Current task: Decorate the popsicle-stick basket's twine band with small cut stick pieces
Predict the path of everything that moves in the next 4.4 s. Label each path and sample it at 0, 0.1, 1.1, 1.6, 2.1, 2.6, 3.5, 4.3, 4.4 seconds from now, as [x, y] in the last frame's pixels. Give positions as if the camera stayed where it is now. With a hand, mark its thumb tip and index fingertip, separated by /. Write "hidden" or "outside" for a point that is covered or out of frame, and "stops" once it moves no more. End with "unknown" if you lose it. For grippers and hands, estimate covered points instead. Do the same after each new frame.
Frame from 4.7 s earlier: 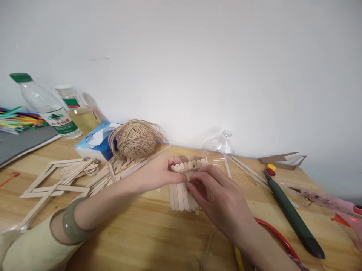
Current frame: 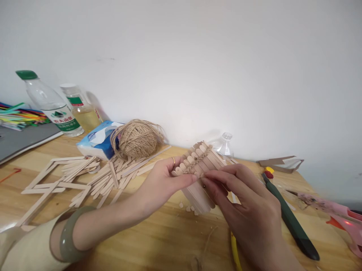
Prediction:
popsicle-stick basket with twine band: [200, 178] [200, 178] [197, 181] [199, 182] [196, 190] stops
small cut stick piece: [201, 178] [201, 178] [199, 180] [203, 235] stops
left hand: [201, 175]/[203, 170] [201, 176]/[204, 170] [196, 180]/[201, 173] [197, 184]/[205, 175] [197, 177]/[197, 178] [193, 181]/[195, 177] [196, 177]/[192, 179] [193, 173]/[188, 177] [194, 174]/[187, 178]

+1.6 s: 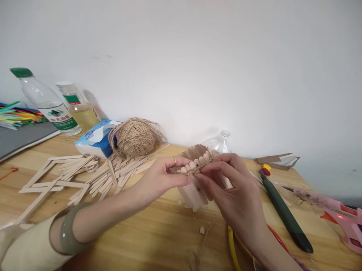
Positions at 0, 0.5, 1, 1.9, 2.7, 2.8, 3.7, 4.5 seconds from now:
popsicle-stick basket with twine band: [196, 179] [193, 186] [192, 188] [193, 190] [193, 186] [193, 187] stops
left hand: [195, 181]/[202, 172] [194, 174]/[194, 175] [191, 177]/[192, 174] [193, 174]/[189, 176] [191, 170]/[185, 173] [192, 171]/[185, 175] [194, 173]/[187, 176] [193, 170]/[186, 177]

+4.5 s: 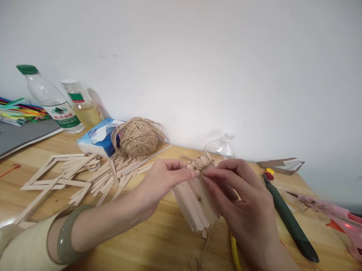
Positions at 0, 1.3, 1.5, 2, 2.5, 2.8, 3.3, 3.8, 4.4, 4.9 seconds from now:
left hand: [198, 173]/[191, 179] [196, 177]/[190, 182] [198, 178]/[192, 183] [200, 176]/[190, 183] [200, 179]/[195, 182] [197, 182]/[192, 183] [199, 181]/[193, 182] [199, 181]/[193, 181] [198, 182]/[191, 183] [196, 180]/[190, 184]
right hand: [209, 176]/[203, 176] [205, 179]/[201, 182] [206, 181]/[201, 183] [208, 179]/[201, 182] [211, 181]/[201, 181] [212, 180]/[201, 182] [210, 181]/[201, 184] [208, 180]/[201, 182] [210, 180]/[205, 184] [210, 183]/[203, 185]

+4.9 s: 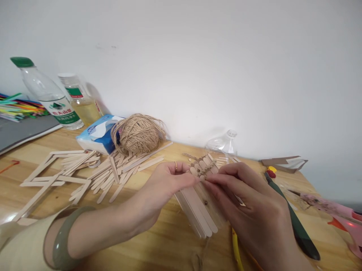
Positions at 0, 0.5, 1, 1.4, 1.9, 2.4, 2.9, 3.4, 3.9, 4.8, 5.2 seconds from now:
popsicle-stick basket with twine band: [201, 196] [200, 196] [199, 194] [199, 195] [198, 194] [198, 195] [201, 183] [181, 146] [184, 152] [200, 178] [197, 184]
small cut stick piece: hidden hidden hidden hidden hidden hidden hidden [189, 206] [191, 199] [197, 182] [196, 182]
left hand: [199, 179]/[193, 182] [200, 177]/[188, 181] [199, 176]/[189, 181] [199, 177]/[188, 181] [199, 177]/[190, 181] [198, 175]/[192, 183] [195, 170]/[194, 173] [172, 140]/[173, 147] [176, 145]/[176, 150] [192, 169]/[192, 176] [196, 173]/[194, 182]
right hand: [213, 182]/[206, 183] [212, 183]/[202, 182] [211, 180]/[204, 179] [209, 180]/[202, 182] [208, 180]/[201, 182] [210, 180]/[203, 180] [224, 172]/[216, 170] [200, 202]/[193, 200] [189, 202]/[184, 206] [203, 184]/[199, 185] [201, 183]/[198, 183]

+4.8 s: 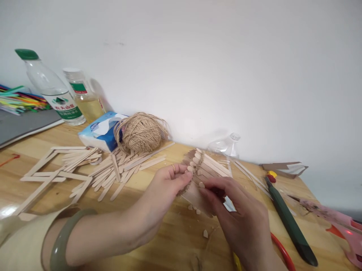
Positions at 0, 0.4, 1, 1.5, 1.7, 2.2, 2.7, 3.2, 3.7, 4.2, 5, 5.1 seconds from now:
popsicle-stick basket with twine band: [205, 181] [202, 187] [203, 191] [204, 191] [204, 191] [204, 195] [205, 196] [205, 197] [203, 188] [189, 157] [202, 180] [204, 181]
small cut stick piece: [201, 184] [200, 184] [200, 184] [201, 184] [200, 181] [203, 180] [203, 181] [203, 182] [200, 174] hidden hidden hidden
left hand: [197, 172]/[196, 179] [200, 176]/[198, 185] [201, 178]/[200, 185] [201, 184]/[203, 185] [201, 182]/[204, 184] [202, 183]/[204, 185] [204, 184]/[206, 188] [201, 186]/[201, 187] [199, 179]/[196, 184] [183, 152]/[181, 155] [195, 173]/[192, 177] [197, 175]/[193, 180]
right hand: [207, 187]/[203, 188] [205, 186]/[201, 186] [205, 185]/[200, 182] [204, 185]/[200, 182] [205, 186]/[199, 179] [215, 183]/[208, 182] [212, 184]/[204, 183] [211, 184]/[204, 183] [216, 184]/[209, 178] [199, 207]/[191, 206] [214, 192]/[214, 195] [213, 192]/[212, 195]

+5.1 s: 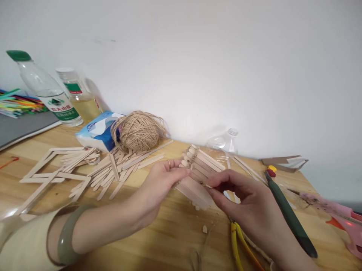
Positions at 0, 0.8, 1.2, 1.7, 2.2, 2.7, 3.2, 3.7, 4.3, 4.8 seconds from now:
popsicle-stick basket with twine band: [200, 177] [202, 184] [200, 185] [201, 186] [200, 189] [199, 185] [188, 159] [195, 168] [197, 185] [195, 187]
small cut stick piece: [208, 187] [197, 182] [197, 180] [198, 180] [198, 181] [194, 180] hidden hidden hidden hidden
small cut stick piece: hidden hidden hidden hidden hidden hidden [196, 203] [201, 195] [195, 180] [193, 178]
left hand: [193, 171]/[190, 175] [197, 177]/[193, 183] [196, 178]/[193, 183] [195, 177]/[191, 180] [196, 184]/[196, 181] [197, 179]/[196, 178] [183, 156]/[182, 153] [189, 166]/[184, 162] [195, 180]/[198, 173] [194, 178]/[194, 176]
right hand: [210, 187]/[208, 190] [203, 184]/[195, 184] [202, 184]/[196, 183] [203, 184]/[196, 184] [203, 186]/[196, 185] [200, 182]/[193, 182] [208, 203]/[201, 207] [203, 194]/[202, 201] [201, 177]/[200, 181] [202, 180]/[196, 179]

